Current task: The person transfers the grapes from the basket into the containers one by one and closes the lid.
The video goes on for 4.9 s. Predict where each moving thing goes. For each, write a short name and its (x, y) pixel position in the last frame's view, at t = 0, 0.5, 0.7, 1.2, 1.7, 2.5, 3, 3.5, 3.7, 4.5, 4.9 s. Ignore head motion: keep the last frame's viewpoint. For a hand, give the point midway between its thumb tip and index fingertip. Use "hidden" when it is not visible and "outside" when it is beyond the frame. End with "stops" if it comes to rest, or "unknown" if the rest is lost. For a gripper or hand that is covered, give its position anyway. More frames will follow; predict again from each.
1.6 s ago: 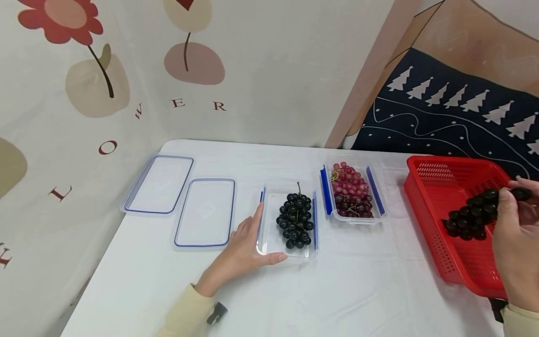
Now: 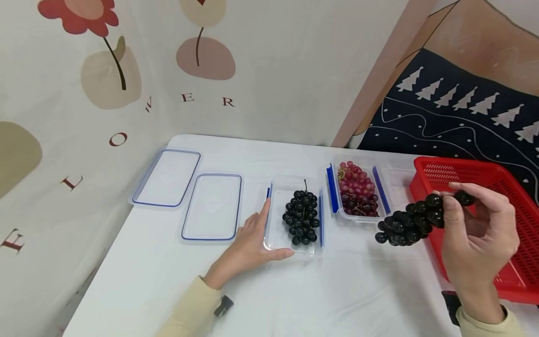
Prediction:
bunch of black grapes: (419, 220) (380, 222) (362, 225) (326, 225) (303, 227) (294, 224) (287, 220) (284, 217) (282, 217) stops
right hand: (450, 189) (403, 192) (382, 196) (338, 196) (308, 197) (296, 192) (291, 185) (284, 187) (279, 189) (276, 188) (283, 231)

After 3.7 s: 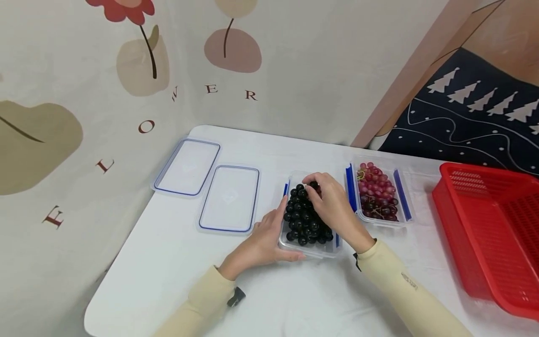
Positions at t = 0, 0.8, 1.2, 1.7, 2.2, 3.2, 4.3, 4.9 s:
left hand: (288, 224) (287, 225) (288, 225) (289, 225) (288, 224) (288, 224) (280, 220) (258, 202)
right hand: (298, 186) (295, 185) (301, 227) (300, 244) (303, 230) (293, 222) (308, 220) (315, 222)

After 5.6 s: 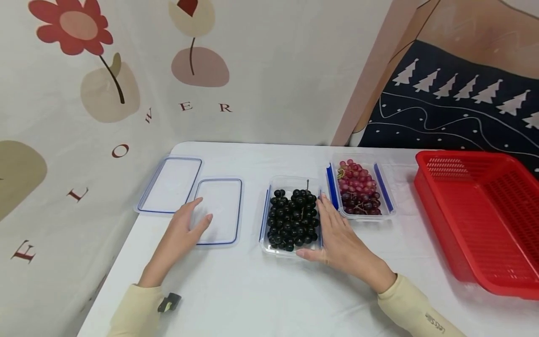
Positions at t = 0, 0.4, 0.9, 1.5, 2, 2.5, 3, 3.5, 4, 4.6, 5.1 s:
clear lid with blue rim: (216, 212) (216, 212) (215, 211) (222, 212) (217, 216) (218, 213) (228, 204) (246, 198) (261, 195) (278, 198) (285, 200)
left hand: (198, 209) (192, 214) (185, 216) (188, 217) (181, 216) (181, 210) (190, 200) (209, 192) (226, 188) (241, 192) (249, 194)

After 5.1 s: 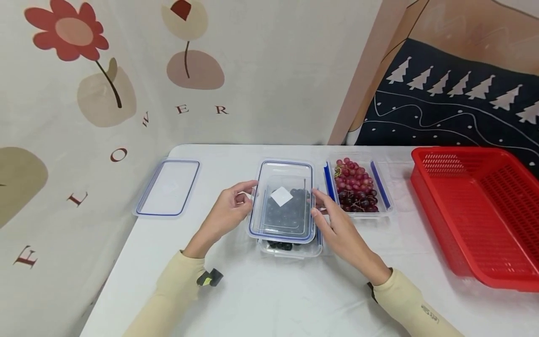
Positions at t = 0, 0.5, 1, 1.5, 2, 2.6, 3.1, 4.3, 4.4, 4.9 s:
clear lid with blue rim: (282, 200) (290, 201) (294, 183) (302, 172) (300, 189) (293, 206) (290, 211) stops
left hand: (246, 194) (254, 193) (256, 185) (257, 181) (253, 184) (262, 199) (260, 205) (258, 205) (255, 206) (259, 209)
right hand: (305, 201) (313, 199) (321, 190) (327, 189) (327, 195) (315, 208) (310, 212) (311, 215) (313, 214) (308, 215)

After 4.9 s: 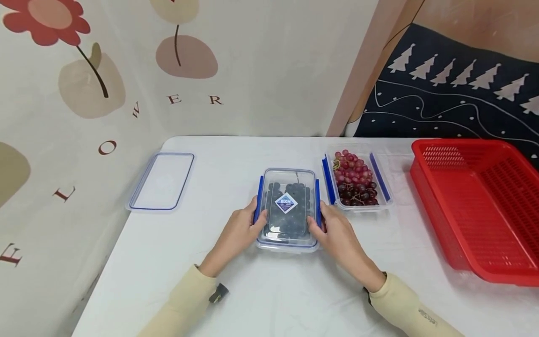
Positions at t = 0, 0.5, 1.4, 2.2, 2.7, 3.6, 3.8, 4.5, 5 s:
clear lid with blue rim: (162, 181) (162, 181) (162, 181) (162, 181) (167, 182) (165, 182) (164, 182) (171, 185) (178, 176)
left hand: (255, 204) (251, 202) (187, 182) (148, 174) (146, 179) (131, 183) (127, 186) (142, 185) (145, 179)

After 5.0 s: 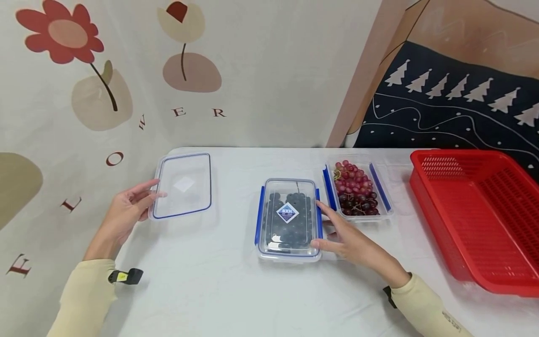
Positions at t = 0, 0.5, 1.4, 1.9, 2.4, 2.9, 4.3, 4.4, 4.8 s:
clear lid with blue rim: (183, 185) (200, 179) (237, 169) (260, 170) (280, 172) (298, 178) (325, 182) (328, 182) (340, 182)
left hand: (150, 188) (167, 182) (203, 171) (226, 170) (247, 170) (265, 172) (290, 177) (292, 176) (305, 177)
right hand: (307, 221) (309, 214) (316, 211) (322, 201) (335, 192) (337, 180) (351, 182) (354, 181) (367, 179)

